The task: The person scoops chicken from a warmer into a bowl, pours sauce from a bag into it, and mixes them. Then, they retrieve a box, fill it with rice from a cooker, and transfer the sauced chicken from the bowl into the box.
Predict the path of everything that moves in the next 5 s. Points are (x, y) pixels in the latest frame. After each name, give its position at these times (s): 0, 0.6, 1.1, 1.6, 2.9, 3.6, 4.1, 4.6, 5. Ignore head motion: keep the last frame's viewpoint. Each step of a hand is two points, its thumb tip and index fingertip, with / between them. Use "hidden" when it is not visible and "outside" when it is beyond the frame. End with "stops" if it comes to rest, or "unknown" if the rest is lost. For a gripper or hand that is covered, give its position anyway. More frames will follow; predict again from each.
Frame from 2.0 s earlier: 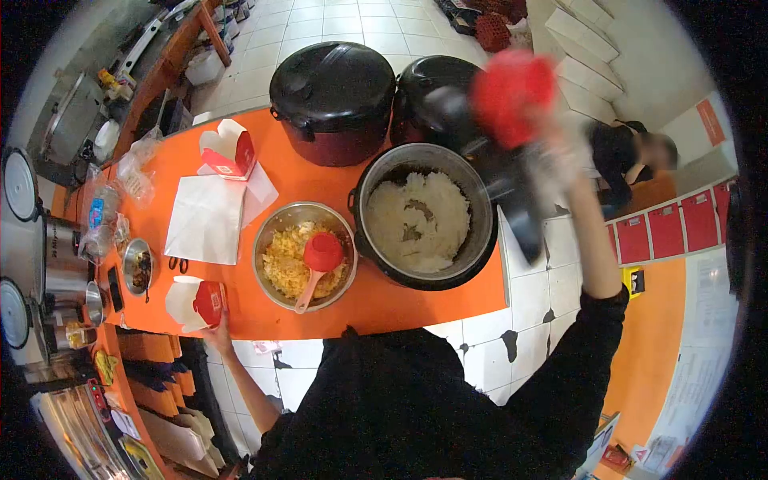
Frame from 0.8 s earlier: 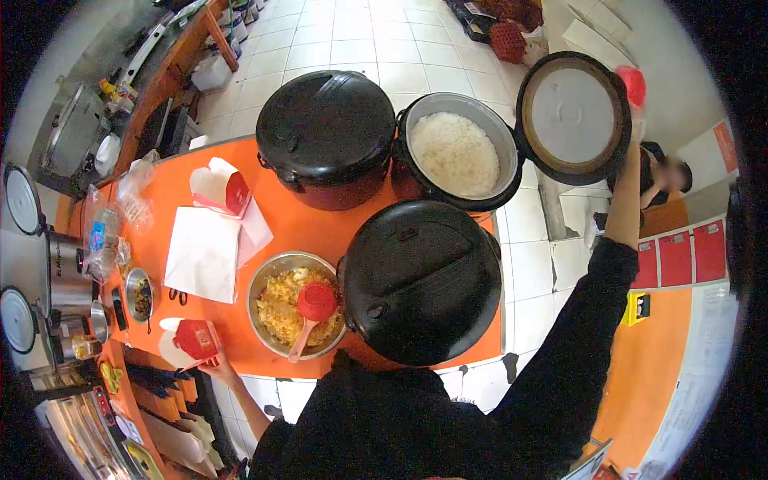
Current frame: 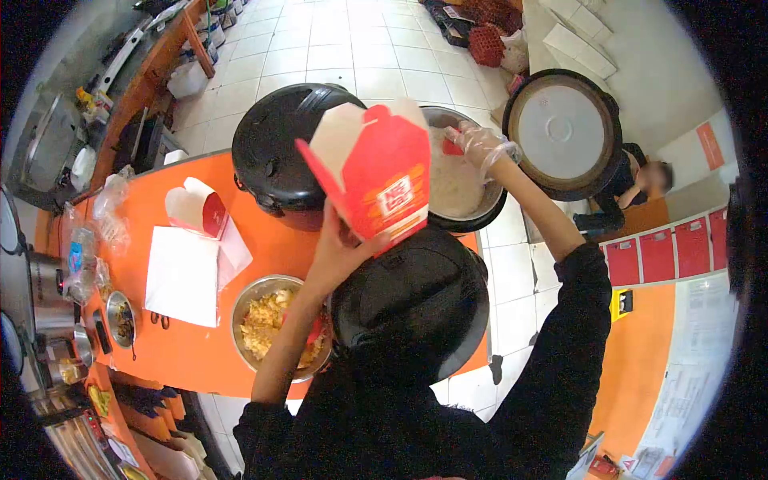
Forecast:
red plastic rice scoop: (452, 144) (457, 174) (455, 188) hidden hidden hidden (490, 143) (444, 90) (363, 262)
red paper takeout box: (374, 174) (405, 153) (396, 146) (391, 145) (383, 141) (392, 138) (394, 166) (397, 184) (346, 264)
left hand: (386, 235)/(349, 189) (407, 200)/(383, 165) (400, 199)/(377, 159) (399, 198)/(375, 160) (386, 188)/(377, 162) (393, 189)/(378, 159) (382, 231)/(346, 168) (392, 260)/(345, 182) (360, 330)/(301, 251)
right hand: (453, 141)/(457, 129) (464, 188)/(450, 159) (448, 197)/(432, 168) (437, 176)/(430, 158) (420, 166)/(419, 150) (414, 170)/(415, 157) (501, 103)/(480, 110) (450, 97)/(470, 73) (381, 338)/(413, 178)

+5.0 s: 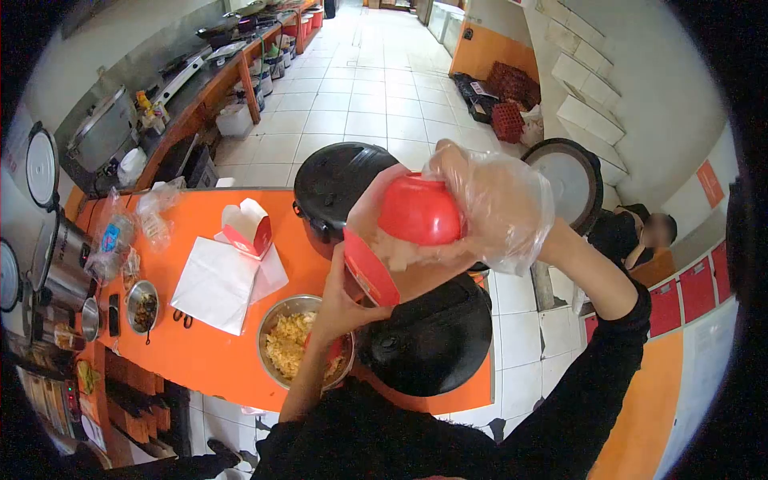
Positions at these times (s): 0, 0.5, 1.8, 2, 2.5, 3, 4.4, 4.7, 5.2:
red plastic rice scoop: (420, 210) (321, 350) (152, 362) (244, 316) (512, 210) (466, 203) (464, 199) (447, 216) (456, 210)
red paper takeout box: (396, 246) (340, 316) (195, 379) (179, 353) (173, 353) stops
left hand: (395, 307)/(361, 243) (357, 345)/(308, 300) (215, 384)/(174, 366) (203, 369)/(174, 365) (207, 377)/(192, 374) (423, 249)/(408, 247) (432, 247)/(416, 253) stops
right hand: (426, 250)/(443, 177) (352, 384)/(330, 318) (162, 393)/(151, 335) (230, 335)/(260, 269) (523, 220)/(525, 206) (466, 212)/(470, 193) (468, 217)/(463, 202) (448, 223)/(445, 208) (452, 218)/(444, 208)

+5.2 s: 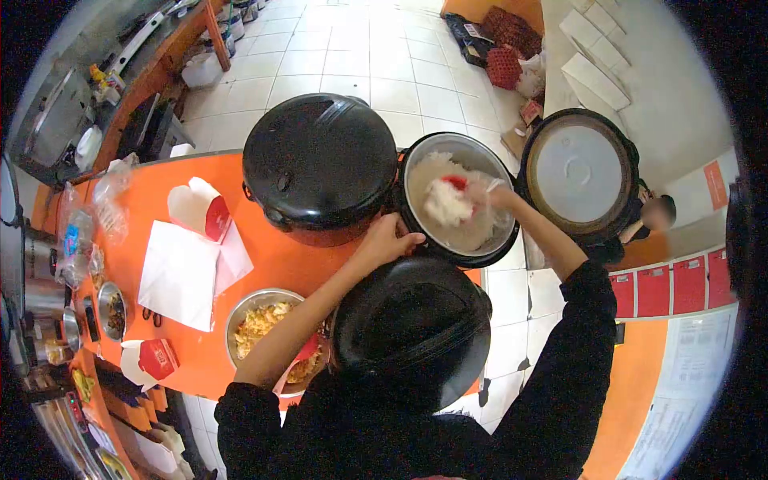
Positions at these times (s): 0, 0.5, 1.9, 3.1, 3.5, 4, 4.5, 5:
red plastic rice scoop: (455, 184) (431, 181) (216, 183) hidden hidden (531, 117) (596, 165) (566, 302)
red paper takeout box: (199, 210) (199, 210) (191, 223) (181, 221) (214, 217) (162, 257) (130, 361) (138, 445)
black rice cooker lid with grey inner plate: (578, 175) (578, 175) (578, 175) (578, 175) (578, 175) (578, 175) (572, 166) (467, 194)
left hand: (426, 238)/(403, 239) (422, 234)/(401, 236) (177, 249)/(172, 242) (174, 226)/(168, 204) (221, 225)/(195, 209) (180, 269)/(154, 254) (161, 355)/(142, 349) (158, 435)/(142, 435)
right hand: (450, 194)/(440, 178) (431, 194)/(432, 172) (205, 196)/(203, 180) (200, 204)/(196, 191) (207, 209)/(203, 191) (527, 126)/(532, 110) (616, 184)/(620, 174) (566, 330)/(568, 313)

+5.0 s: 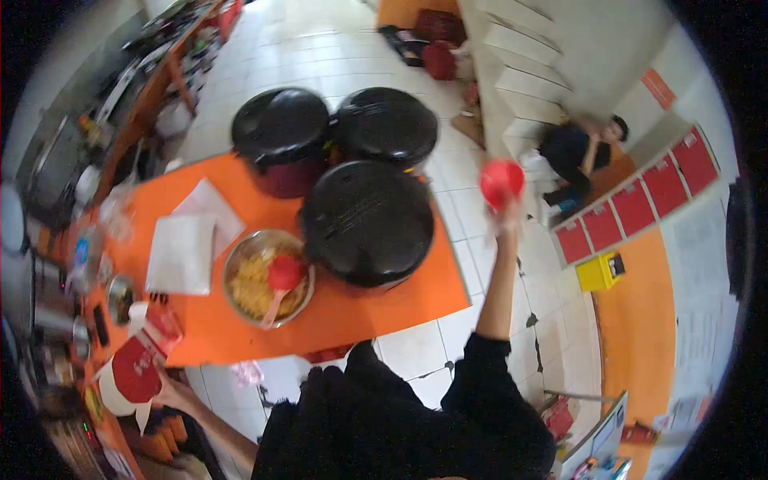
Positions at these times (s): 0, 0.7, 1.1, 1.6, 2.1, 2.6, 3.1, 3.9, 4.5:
red plastic rice scoop: (502, 182) (420, 292) (397, 307) stops
red paper takeout box: (132, 376) (135, 421) (113, 370) (109, 345) stops
steel mixing bowl: (120, 299) (120, 299) (120, 299) (120, 299) (120, 299) (111, 297) (58, 308) (75, 331) (80, 340)
black long-handled spoon: (127, 312) (127, 312) (127, 312) (127, 312) (113, 296) (110, 304) (69, 306) (93, 346) (102, 349)
left hand: (154, 363)/(139, 372) (158, 422)/(141, 426) (132, 366)/(122, 377) (129, 356)/(110, 354) (109, 308)/(112, 311) (101, 302)/(103, 300) (56, 325)/(55, 314) (77, 353)/(75, 349) (84, 362)/(73, 349)
right hand: (500, 189)/(499, 180) (419, 323)/(421, 304) (355, 340)/(363, 321) (140, 355)/(138, 347) (109, 303)/(112, 303) (106, 304)/(109, 304) (61, 310)/(65, 311) (90, 352)/(93, 351) (99, 354)/(100, 353)

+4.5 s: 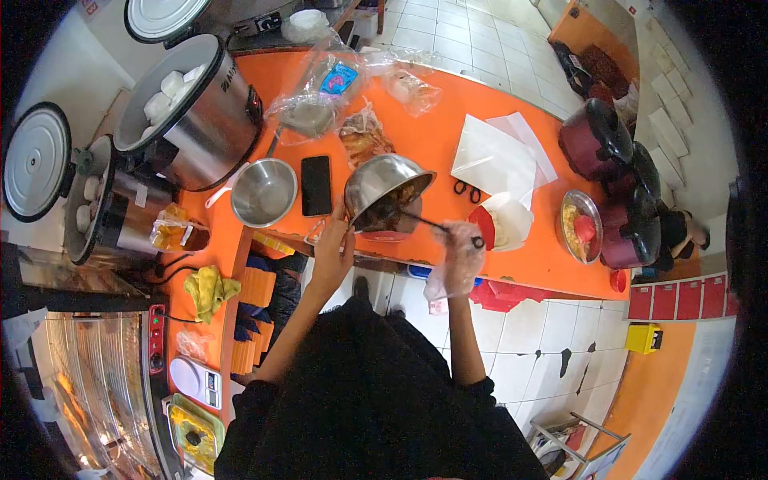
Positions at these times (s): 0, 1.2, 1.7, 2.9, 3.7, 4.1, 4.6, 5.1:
steel mixing bowl: (386, 192) (385, 185) (384, 184) (378, 176) (347, 140) (351, 128) (432, 149) (435, 150)
black long-handled spoon: (426, 222) (419, 190) (421, 191) (424, 222) (444, 217) (431, 215) (456, 155) (435, 172)
left hand: (347, 229)/(342, 201) (344, 218)/(337, 201) (344, 221)/(340, 200) (336, 213)/(331, 186) (313, 177)/(309, 183) (319, 155)/(316, 157) (404, 152)/(397, 153) (384, 170)/(388, 164)
right hand: (458, 229)/(454, 228) (448, 202)/(446, 203) (449, 197)/(446, 196) (444, 210)/(441, 214) (449, 200)/(456, 199) (445, 200)/(452, 201) (467, 158)/(467, 157) (448, 184)/(439, 159)

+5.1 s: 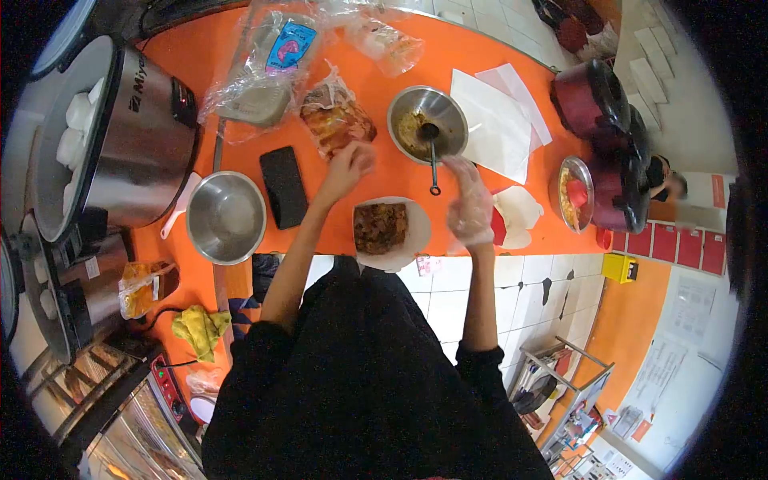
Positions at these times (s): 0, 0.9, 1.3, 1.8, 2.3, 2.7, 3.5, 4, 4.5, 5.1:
red paper takeout box: (389, 232) (354, 169) (357, 167) (357, 167) (357, 167) (357, 167) (357, 167) (357, 167) hidden hidden
steel mixing bowl: (226, 217) (226, 217) (226, 217) (226, 217) (226, 217) (221, 225) (202, 416) (200, 424) stops
plastic bag of sauce: (148, 287) (148, 287) (148, 287) (145, 288) (144, 290) (138, 298) outside outside outside outside
black long-handled spoon: hidden hidden (151, 314) (151, 314) (151, 314) (151, 314) (151, 314) (151, 314) (167, 366) (194, 421)
left hand: (368, 162)/(372, 153) (343, 203)/(322, 181) (235, 314)/(228, 308) (159, 296)/(151, 292) (154, 291)/(147, 286) (141, 300)/(138, 294) outside outside outside outside
right hand: (460, 193)/(451, 164) (437, 246)/(433, 243) (385, 292)/(377, 292) (398, 283)/(409, 274) (316, 262)/(315, 265) (254, 254)/(257, 234) (209, 399)/(204, 395) (186, 405)/(193, 398) (167, 387)/(167, 379) (192, 432)/(186, 432)

